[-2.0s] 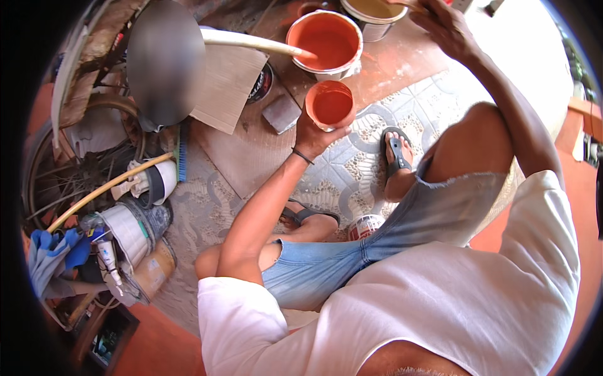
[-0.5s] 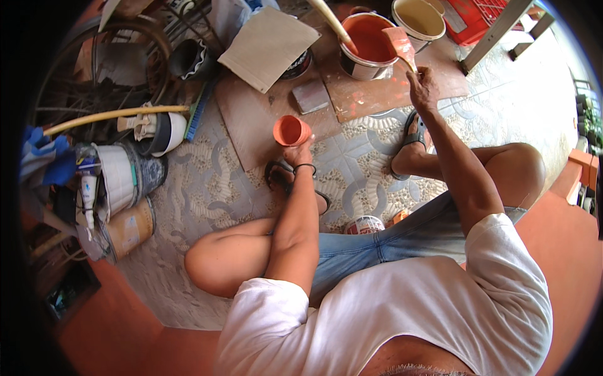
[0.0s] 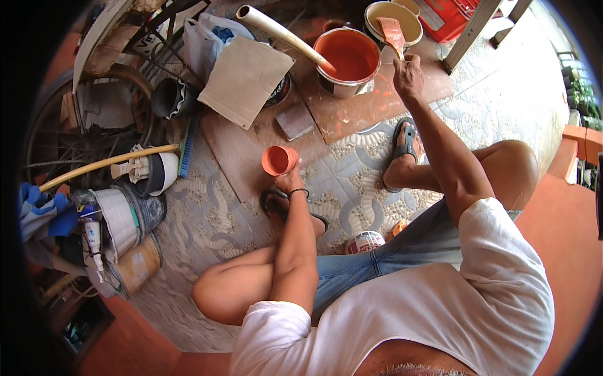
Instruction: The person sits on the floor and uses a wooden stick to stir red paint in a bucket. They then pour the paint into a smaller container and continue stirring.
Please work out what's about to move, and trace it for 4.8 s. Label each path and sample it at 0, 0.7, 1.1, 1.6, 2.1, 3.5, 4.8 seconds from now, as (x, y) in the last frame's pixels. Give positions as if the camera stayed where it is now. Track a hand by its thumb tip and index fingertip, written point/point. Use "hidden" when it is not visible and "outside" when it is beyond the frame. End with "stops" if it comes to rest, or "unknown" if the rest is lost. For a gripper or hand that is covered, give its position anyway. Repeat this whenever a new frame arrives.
wooden-handled paintbrush: (394, 38) (382, 34) (386, 34) (379, 33) (380, 33) (373, 45) (373, 45)
brown cardboard sheet: (245, 81) (245, 81) (245, 81) (245, 81) (245, 81) (207, 188) (202, 193)
round white bucket lid: hidden hidden hidden hidden hidden (260, 66) (253, 105)
paint bucket with smeared white rim: (278, 90) (278, 90) (278, 90) (278, 90) (278, 90) (269, 79) (265, 108)
left hand: (299, 157)/(288, 159) (300, 157)/(291, 161) (301, 158)/(291, 162) (300, 159)/(290, 164) (301, 167)/(289, 166) (220, 153)/(226, 152) (222, 111)/(230, 112)
right hand: (393, 57)/(406, 57) (386, 53)/(393, 50) (398, 50)/(404, 48) (396, 44)/(398, 38) (398, 40)/(414, 32) (276, 53)/(280, 46) (232, 108)/(222, 100)

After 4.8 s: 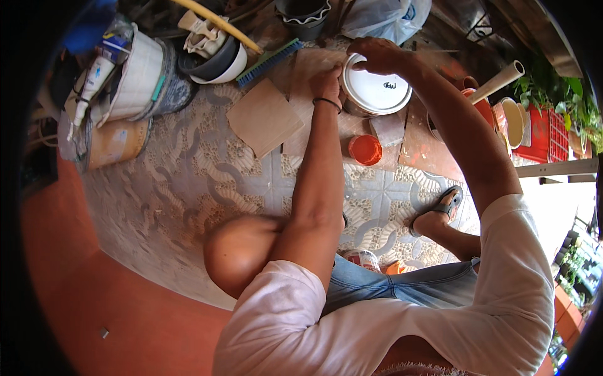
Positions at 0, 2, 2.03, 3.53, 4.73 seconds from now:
small red-orange cup: (366, 149) (366, 149) (366, 149) (363, 142) (355, 139)
round white bucket lid: (377, 84) (270, 124) (270, 128) (279, 129) (279, 129)
long pale stirring stick: (490, 87) (490, 87) (490, 87) (529, 146) (528, 170)
left hand: (338, 61)/(341, 68) (251, 137)/(257, 130) (255, 137)/(260, 131) (370, 153)/(351, 130) (365, 148)/(344, 125)
right hand: (354, 68)/(350, 52) (484, 96)/(511, 95) (480, 93)/(505, 88) (510, 130)/(518, 125) (504, 147)/(508, 146)

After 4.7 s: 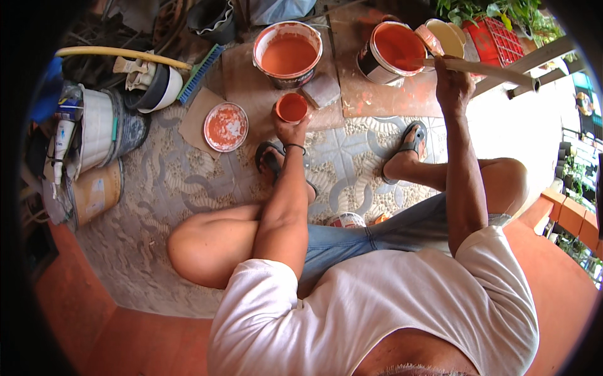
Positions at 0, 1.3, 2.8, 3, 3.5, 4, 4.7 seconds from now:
small red-orange cup: (291, 108) (285, 95) (281, 90) stops
long pale stirring stick: (467, 67) (474, 80) (344, 23) (352, 13) (357, 28) (359, 32) (296, 21)
left hand: (309, 115)/(282, 102) (308, 103)/(280, 91) stops
right hand: (435, 59)/(441, 57) (490, 81)/(487, 87) (308, 36)/(314, 34) (319, 35)/(326, 36) (340, 27)/(344, 27) (323, 39)/(327, 39) (293, 34)/(301, 29)

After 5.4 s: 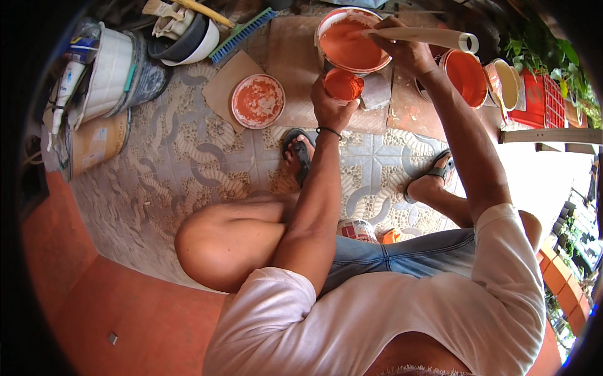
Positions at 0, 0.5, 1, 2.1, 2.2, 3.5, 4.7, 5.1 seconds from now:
long pale stirring stick: (415, 35) (426, 60) (432, 79) (472, 97) (472, 96) (471, 99) (475, 102) (468, 102)
right hand: (373, 36)/(380, 32) (404, 46)/(406, 51) (449, 80)/(445, 80) (416, 90)/(423, 80) (416, 90)/(423, 80) (400, 92)/(408, 87) stops

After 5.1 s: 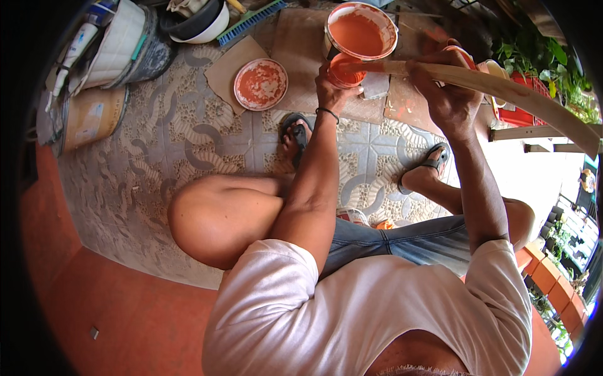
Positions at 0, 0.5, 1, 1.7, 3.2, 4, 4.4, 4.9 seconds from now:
long pale stirring stick: (465, 78) (466, 78) (459, 78) (449, 108) (467, 77) (473, 83) (464, 84) (453, 103)
right hand: (408, 70)/(415, 64) (411, 69)/(417, 64) (403, 72)/(409, 66) (397, 92)/(402, 85) (439, 74)/(440, 64) (440, 72)/(449, 74) (432, 77)/(437, 70) (425, 105)/(428, 97)

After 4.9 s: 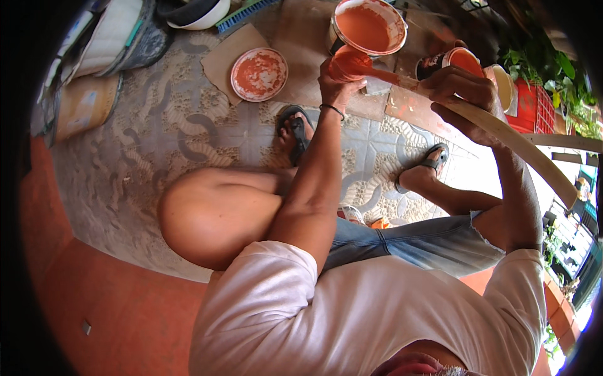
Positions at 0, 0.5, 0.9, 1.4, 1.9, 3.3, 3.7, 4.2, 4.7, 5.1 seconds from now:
long pale stirring stick: (464, 108) (456, 98) (457, 111) (483, 111) (468, 124) (489, 89) (488, 81) (493, 88) (492, 91) (480, 59)
right hand: (434, 107)/(438, 99) (424, 98)/(427, 93) (432, 116)/(443, 111) (459, 122)/(470, 116) (451, 147)/(453, 126) (466, 83)/(473, 76) (469, 74)/(476, 69) (477, 80)/(480, 78) (497, 84)/(498, 81) (465, 46)/(465, 44)

